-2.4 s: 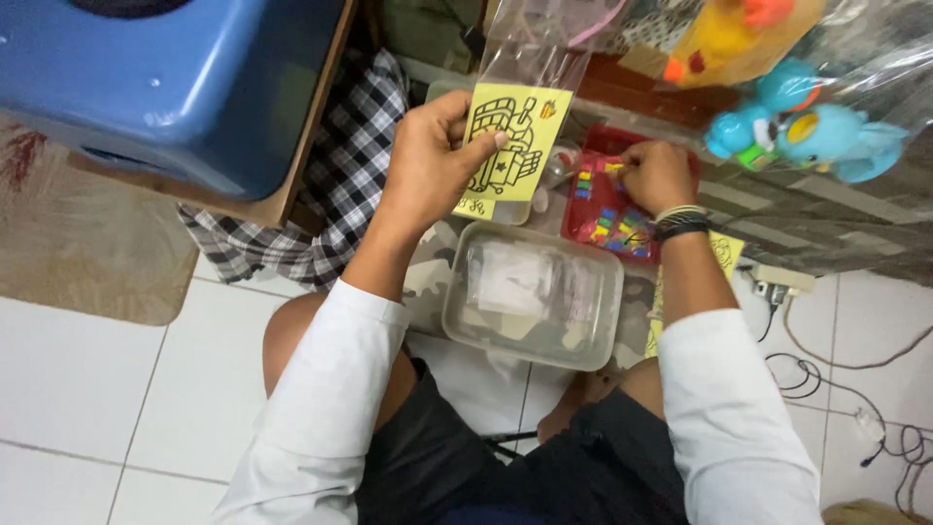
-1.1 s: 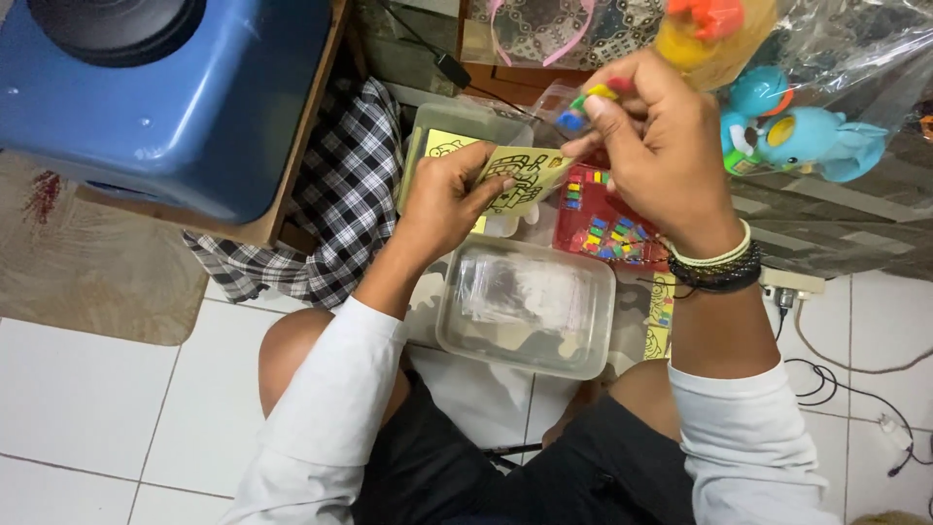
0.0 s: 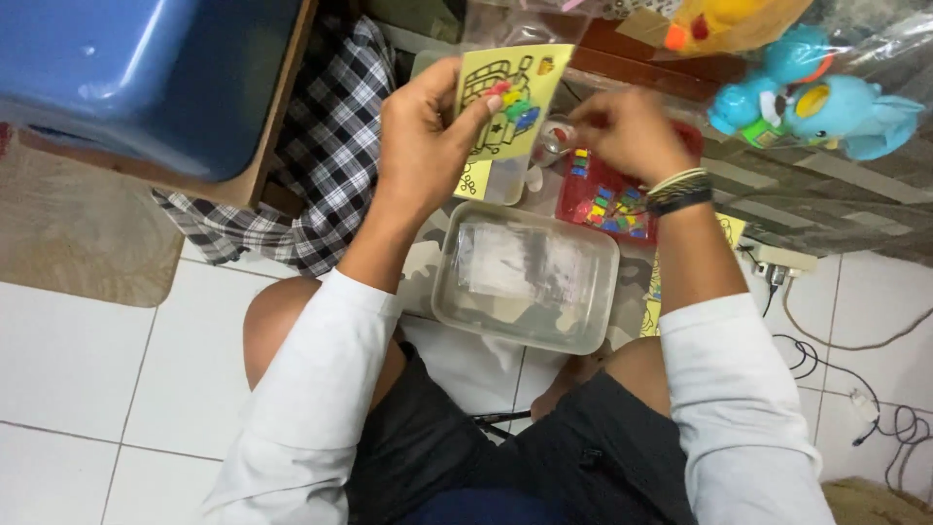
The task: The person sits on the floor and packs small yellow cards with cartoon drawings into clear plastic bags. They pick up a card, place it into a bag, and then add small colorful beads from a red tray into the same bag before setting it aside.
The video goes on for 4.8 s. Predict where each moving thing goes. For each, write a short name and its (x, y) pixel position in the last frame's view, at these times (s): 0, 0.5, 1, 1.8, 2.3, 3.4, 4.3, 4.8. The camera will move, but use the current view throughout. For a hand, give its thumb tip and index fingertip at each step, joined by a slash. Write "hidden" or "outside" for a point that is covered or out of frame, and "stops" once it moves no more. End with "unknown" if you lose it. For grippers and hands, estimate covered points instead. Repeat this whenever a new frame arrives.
yellow tank card in clear bag: (509, 102) (509, 98) (509, 97) (509, 96) (516, 120) (536, 138) (543, 148) (546, 156)
strip of colorful beads: (512, 104) (504, 105) (506, 104) (509, 102) (523, 124) (535, 145) (542, 158) (556, 160)
thin wooden stick: hidden hidden hidden (556, 152) (660, 55) (632, 83) (609, 97) hidden
left hand: (494, 104)/(494, 75) (489, 103)/(487, 73) (491, 103)/(490, 70) (489, 100)/(491, 64) (504, 116)/(504, 101) (516, 139)/(520, 123) (525, 152)/(530, 130) (531, 156)/(540, 119)
right hand: (577, 139)/(576, 123) (557, 159)/(563, 149) (565, 164)/(558, 144) (564, 154)/(554, 148) (701, 39)/(700, 25) (649, 67)/(642, 62) (617, 90)/(625, 60) (599, 103)/(604, 77)

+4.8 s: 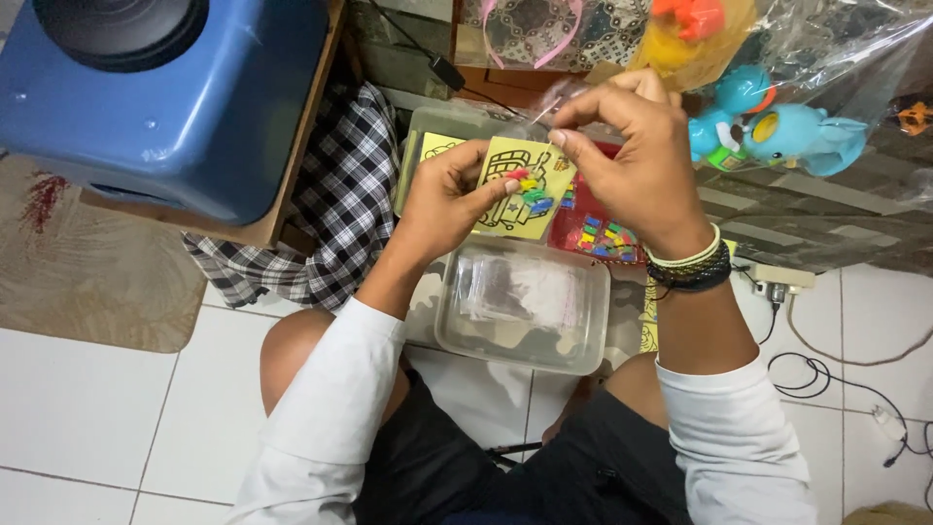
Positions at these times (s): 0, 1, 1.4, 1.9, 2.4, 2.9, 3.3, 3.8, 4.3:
yellow tank card in clear bag: (522, 188) (521, 179) (555, 142) (557, 116) (562, 116) (518, 158) (497, 176) (490, 192) (491, 204)
strip of colorful beads: (531, 191) (527, 183) (542, 180) (547, 154) (550, 156) (524, 185) (496, 203) (492, 217) (500, 228)
thin wooden stick: hidden hidden (582, 158) (582, 133) (593, 133) hidden hidden hidden hidden
left hand: (511, 189)/(516, 159) (506, 176)/(510, 146) (509, 174)/(512, 155) (496, 160)/(499, 142) (499, 162)/(504, 145) (500, 149)/(493, 112) (485, 139)/(488, 134) (470, 130)/(479, 131) (432, 114)/(462, 129)
right hand: (560, 143)/(560, 123) (554, 142)/(560, 140) (600, 102)/(612, 96) (614, 92)/outside (652, 70)/(627, 71) (563, 105)/(551, 111) (539, 131)/(533, 127) (532, 138)/(530, 146) (523, 156)/(524, 168)

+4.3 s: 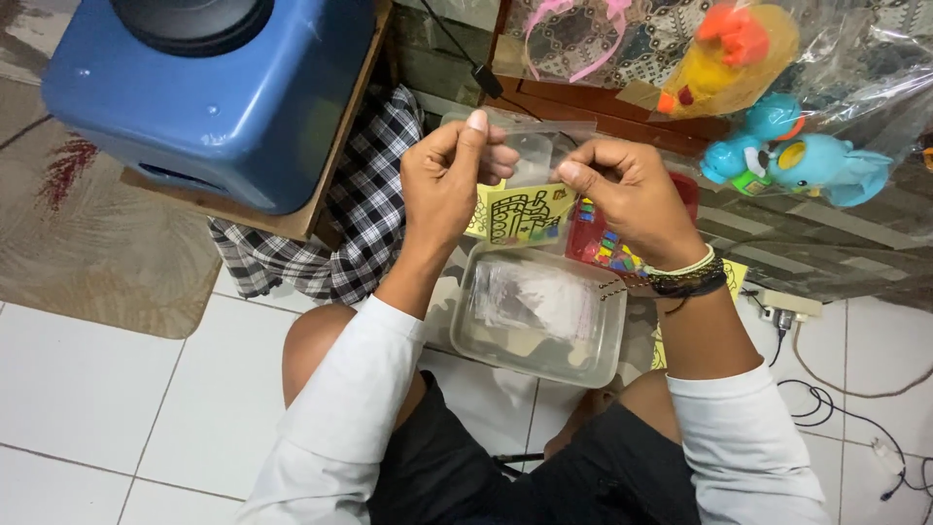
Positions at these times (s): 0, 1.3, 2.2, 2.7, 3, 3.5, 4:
yellow tank card in clear bag: (523, 210) (530, 187) (515, 179) (504, 187) (517, 187) (538, 174) (676, 230)
strip of colorful beads: (531, 235) (533, 221) (517, 204) (500, 222) (522, 219) (538, 211) (688, 258)
left hand: (474, 119)/(501, 136) (520, 165)/(528, 131) (499, 160)/(504, 135) (498, 148)/(497, 142) (499, 150)/(495, 153) (528, 154)/(521, 144) (569, 219)/(573, 203)
right hand: (559, 166)/(559, 178) (590, 141)/(632, 74) (560, 164)/(557, 149) (555, 169)/(550, 158) (562, 157)/(568, 158) (566, 170)/(571, 158) (739, 227)/(744, 223)

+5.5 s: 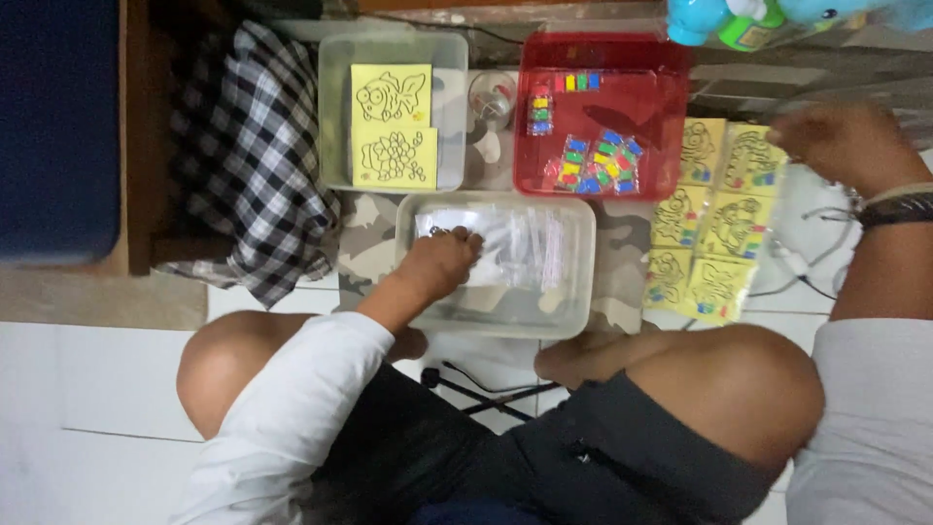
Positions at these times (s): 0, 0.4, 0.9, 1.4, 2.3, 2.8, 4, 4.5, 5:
yellow card with flower drawing: (395, 156) (395, 156) (395, 156) (392, 161) (507, 85) (501, 81) (345, 184) (324, 125) (363, 64)
clear plastic bag: hidden hidden hidden hidden hidden (499, 247) (342, 71) (347, 134) (332, 133)
left hand: (459, 265)/(470, 243) (396, 215)/(410, 198) (344, 183)/(346, 164) (340, 183)/(335, 155) (484, 222)/(486, 213) (481, 218)/(486, 217) (327, 107)/(328, 87) (327, 125)/(342, 113) (313, 132)/(317, 109)
right hand: (780, 143)/(789, 133) (470, 176)/(467, 168) (442, 165)/(444, 111) (432, 134)/(426, 127) (567, 85)/(574, 74) (564, 82)/(573, 73) (391, 155)/(395, 159) (387, 159)/(392, 116) (463, 64)/outside

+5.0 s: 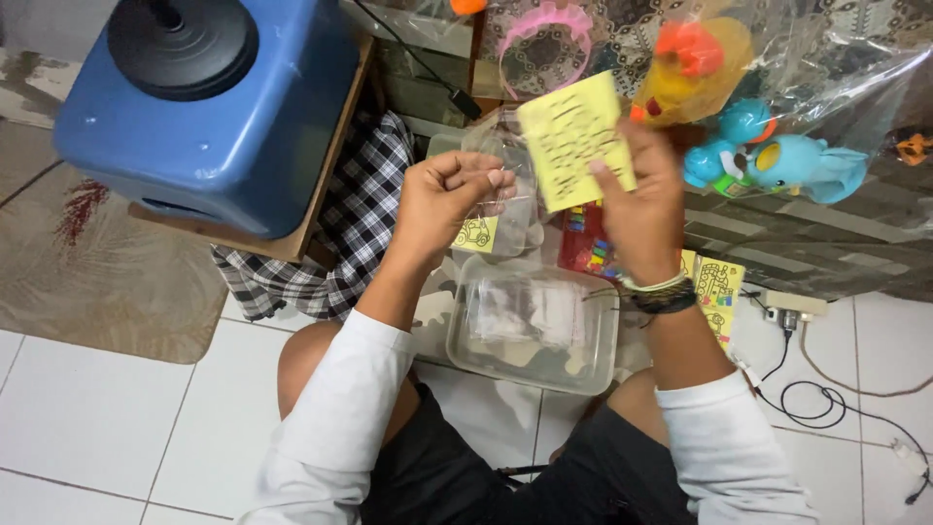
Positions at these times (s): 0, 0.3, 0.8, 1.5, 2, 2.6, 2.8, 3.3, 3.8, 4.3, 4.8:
yellow card with flower drawing: (577, 141) (646, 64) (560, 79) (535, 127) (521, 172) (497, 223) (506, 213) (486, 188) (488, 184) (481, 167) (477, 159)
clear plastic bag: (504, 178) (502, 184) (524, 201) (523, 188) (522, 176) (503, 195) (515, 188) (495, 172) (496, 164) (487, 139) (482, 129)
left hand: (497, 174)/(495, 161) (489, 175)/(493, 162) (509, 202)/(516, 183) (509, 201)/(517, 188) (504, 198)/(508, 196) (509, 190)/(509, 171) (513, 212)/(514, 171) (480, 198)/(482, 184) (483, 195)/(482, 181) (482, 181)/(473, 170) (479, 171)/(472, 163)
right hand: (601, 158)/(615, 121) (671, 91)/(699, 40) (563, 125)/(573, 85) (551, 169)/(593, 35) (560, 150)/(552, 121) (528, 208)/(526, 183) (542, 181)/(546, 175) (610, 161)/(610, 162) (612, 227)/(608, 216) (608, 217)/(612, 215) (623, 198)/(619, 189)

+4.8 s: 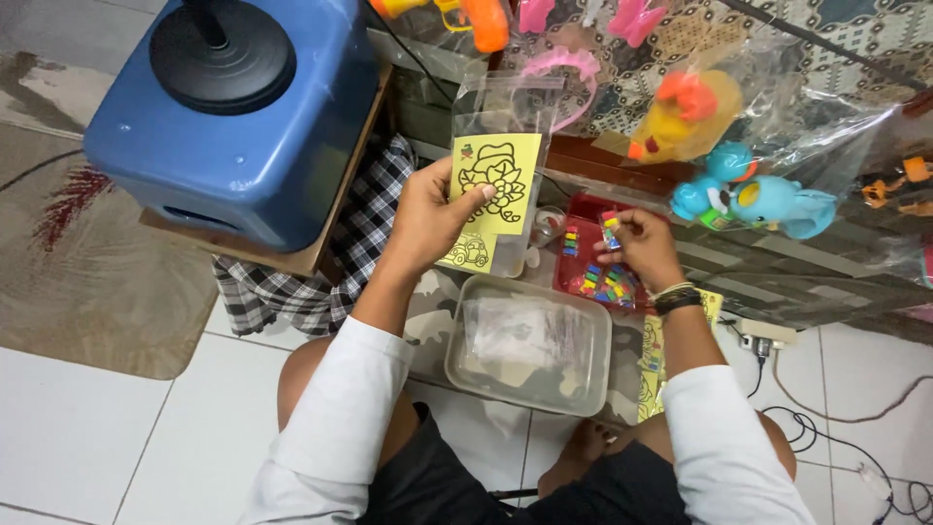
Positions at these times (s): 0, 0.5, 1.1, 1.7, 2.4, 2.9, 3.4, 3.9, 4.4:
yellow card with flower drawing: (493, 184) (513, 196) (513, 213) (515, 218) (533, 237) (532, 233) (529, 232) (522, 218) (528, 220)
clear plastic bag: (500, 156) (521, 171) (528, 191) (531, 199) (544, 218) (547, 214) (545, 214) (535, 197) (539, 201)
strip of colorful beads: (611, 230) (619, 183) (592, 190) (564, 197) (571, 208) (536, 260) (539, 256) (537, 241) (547, 241)
left hand: (494, 195)/(488, 187) (515, 206)/(509, 201) (504, 221)/(509, 203) (507, 228)/(509, 212) (520, 248)/(525, 237) (519, 241)/(527, 226) (517, 235)/(522, 224) (512, 219)/(517, 204) (518, 226)/(525, 201)
right hand: (618, 227)/(613, 218) (614, 193)/(624, 158) (563, 202)/(561, 197) (568, 207)/(563, 199) (582, 212)/(569, 184) (579, 212)/(570, 191) (571, 198)/(563, 196) (608, 170)/(616, 135) (574, 203)/(578, 201)

